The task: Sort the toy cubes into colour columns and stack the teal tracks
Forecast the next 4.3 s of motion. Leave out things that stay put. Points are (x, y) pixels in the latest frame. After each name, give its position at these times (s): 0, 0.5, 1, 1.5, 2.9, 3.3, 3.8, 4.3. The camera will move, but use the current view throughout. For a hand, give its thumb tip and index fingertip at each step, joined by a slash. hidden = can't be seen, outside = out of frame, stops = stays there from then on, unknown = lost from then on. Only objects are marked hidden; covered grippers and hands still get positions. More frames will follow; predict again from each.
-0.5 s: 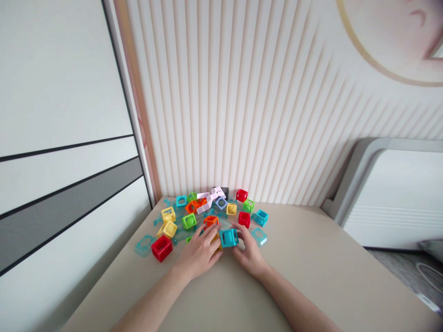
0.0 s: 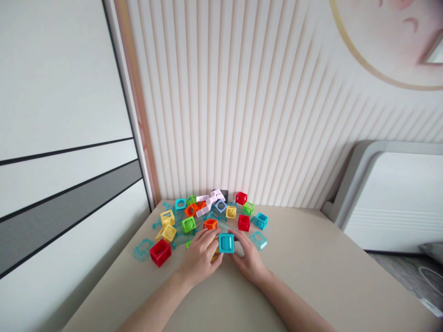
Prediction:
teal toy cube: (226, 243) (226, 247) (230, 251) (231, 257) (226, 250) (223, 248) (219, 254) (215, 255)
teal toy cube: (261, 220) (261, 220) (261, 220) (261, 220) (253, 220) (239, 231) (233, 240) (230, 247)
left hand: (218, 249)/(222, 244) (217, 250)/(225, 241) (215, 247)/(225, 241) (225, 262)/(230, 241) (219, 254)/(224, 239) (215, 253)/(222, 237) (213, 254)/(225, 240) (216, 248)/(222, 241)
right hand: (232, 251)/(228, 231) (230, 259)/(228, 247) (235, 259)/(231, 243) (232, 267)/(229, 245) (258, 225)/(251, 224) (246, 238)/(240, 240) (240, 244)/(234, 245) (234, 256)/(227, 253)

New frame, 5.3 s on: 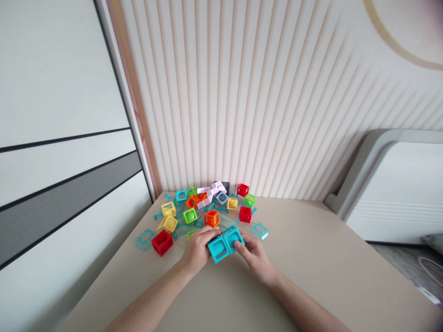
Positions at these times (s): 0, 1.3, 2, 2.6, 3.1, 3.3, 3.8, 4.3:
teal toy cube: (218, 249) (216, 251) (216, 254) (220, 262) (220, 262) (220, 262) (220, 262) (235, 237)
teal toy cube: (233, 240) (232, 242) (231, 244) (235, 250) (235, 249) (235, 250) (236, 249) (252, 233)
left hand: (218, 239)/(226, 233) (218, 240)/(219, 241) (220, 242)/(219, 240) (224, 246)/(227, 242) (224, 247)/(228, 243) (224, 247)/(228, 243) (223, 248)/(225, 243) (186, 186)/(183, 193)
right hand: (236, 242)/(230, 247) (236, 251)/(226, 252) (232, 250)/(228, 252) (229, 253)/(230, 259) (228, 253)/(231, 256) (228, 253)/(230, 257) (231, 254)/(229, 255) (249, 231)/(244, 235)

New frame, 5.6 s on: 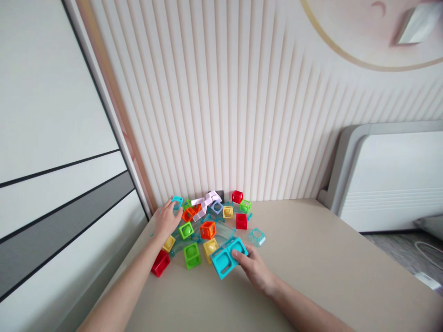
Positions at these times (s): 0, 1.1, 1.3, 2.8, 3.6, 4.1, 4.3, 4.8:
teal toy cube: (223, 263) (235, 238) (234, 239) (228, 240) (228, 248) stops
teal toy cube: (237, 250) (250, 235) (249, 237) (244, 239) (245, 246) stops
teal toy cube: (176, 203) (217, 240) (216, 243) (210, 245) (209, 252) (208, 254) stops
left hand: (180, 208)/(178, 203) (222, 250)/(222, 234) (222, 250)/(222, 231) (222, 255)/(220, 236) (224, 260)/(219, 239) (225, 262)/(218, 243) (223, 261)/(218, 240) (226, 264)/(220, 238)
right hand: (232, 251)/(229, 256) (247, 232)/(243, 239) (244, 235)/(241, 239) (237, 244)/(238, 252) (234, 262)/(233, 259) (236, 263)/(236, 261) (236, 262)/(235, 260) (238, 256)/(233, 252)

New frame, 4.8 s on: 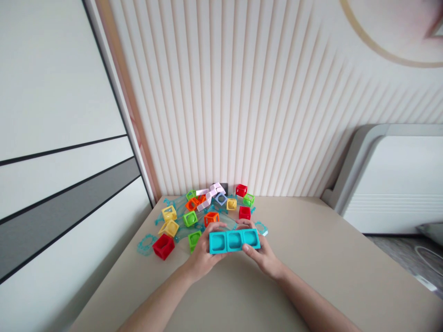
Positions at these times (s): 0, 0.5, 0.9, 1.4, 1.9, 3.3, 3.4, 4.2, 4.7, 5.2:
teal toy cube: (235, 241) (232, 235) (231, 232) (231, 233) (232, 232) (237, 241) (236, 241) (234, 235) stops
teal toy cube: (218, 243) (216, 235) (215, 232) (215, 231) (216, 231) (220, 246) (220, 246) (218, 236) (217, 235) (215, 238)
left hand: (231, 252)/(225, 228) (229, 245)/(219, 215) (227, 242)/(216, 210) (221, 232)/(216, 211) (227, 240)/(223, 219) (228, 251)/(224, 224) (229, 250)/(225, 225) (225, 238)/(226, 225) (226, 238)/(228, 230) (227, 247)/(227, 238)
right hand: (244, 245)/(239, 241) (240, 244)/(236, 226) (238, 246)/(233, 239) (242, 243)/(235, 243) (240, 241)/(236, 244) (246, 239)/(237, 231) (245, 238)/(238, 237) (240, 242)/(238, 241) (241, 242)/(237, 240) (240, 249)/(236, 238)

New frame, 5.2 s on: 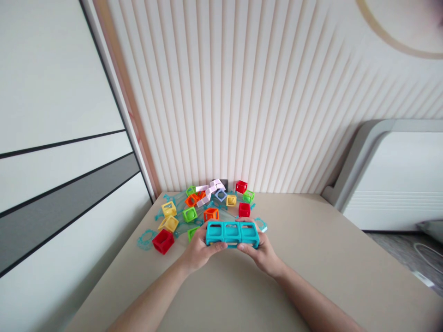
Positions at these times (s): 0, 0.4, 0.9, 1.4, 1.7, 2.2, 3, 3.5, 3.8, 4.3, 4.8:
teal toy cube: (233, 233) (233, 235) (232, 231) (233, 229) (233, 229) (234, 229) (232, 229) (232, 228) (232, 229) (234, 224) (243, 223)
teal toy cube: (250, 234) (250, 235) (250, 232) (249, 230) (249, 230) (250, 229) (249, 229) (249, 229) (249, 230) (250, 221) (255, 215)
teal toy cube: (215, 233) (215, 234) (216, 231) (217, 228) (217, 229) (218, 228) (216, 229) (214, 228) (215, 228) (218, 228) (229, 232)
left hand: (226, 242)/(226, 233) (226, 244)/(226, 233) (225, 236)/(227, 229) (228, 237)/(229, 228) (229, 238)/(231, 226) (230, 239)/(227, 226) (228, 241)/(227, 234) (228, 238)/(228, 232) (222, 233)/(227, 222) (217, 224)/(224, 226) (228, 237)/(218, 238)
right hand: (239, 245)/(235, 233) (240, 246)/(234, 235) (239, 240)/(235, 239) (240, 237)/(237, 241) (240, 237)/(236, 238) (241, 233)/(237, 235) (240, 241)/(237, 240) (240, 240)/(235, 229) (241, 237)/(235, 224) (244, 227)/(242, 225) (257, 219)/(263, 208)

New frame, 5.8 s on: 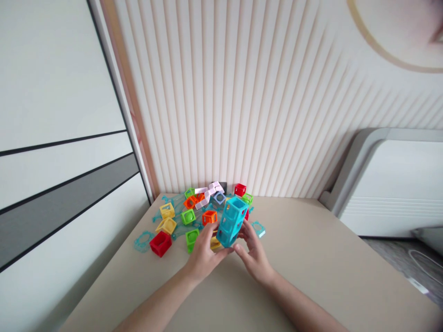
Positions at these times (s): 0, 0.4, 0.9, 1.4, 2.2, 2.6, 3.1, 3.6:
teal toy cube: (230, 223) (244, 219) (296, 192) (303, 194) (304, 189) stops
teal toy cube: (236, 209) (252, 207) (302, 185) (307, 188) (308, 183) stops
teal toy cube: (225, 237) (236, 230) (290, 199) (298, 200) (301, 195) (304, 198) stops
left hand: (232, 247)/(224, 225) (230, 247)/(225, 222) (228, 250)/(234, 251) (228, 251)/(236, 251) (231, 258)/(240, 258) (231, 256)/(238, 258) (227, 255)/(233, 258) (229, 258)/(235, 262)
right hand: (236, 244)/(239, 218) (238, 232)/(241, 221) (289, 199)/(294, 197) (297, 200)/(304, 199) (300, 200)/(305, 199) (296, 214)/(297, 206) (265, 218)/(260, 217) (260, 222)/(255, 219)

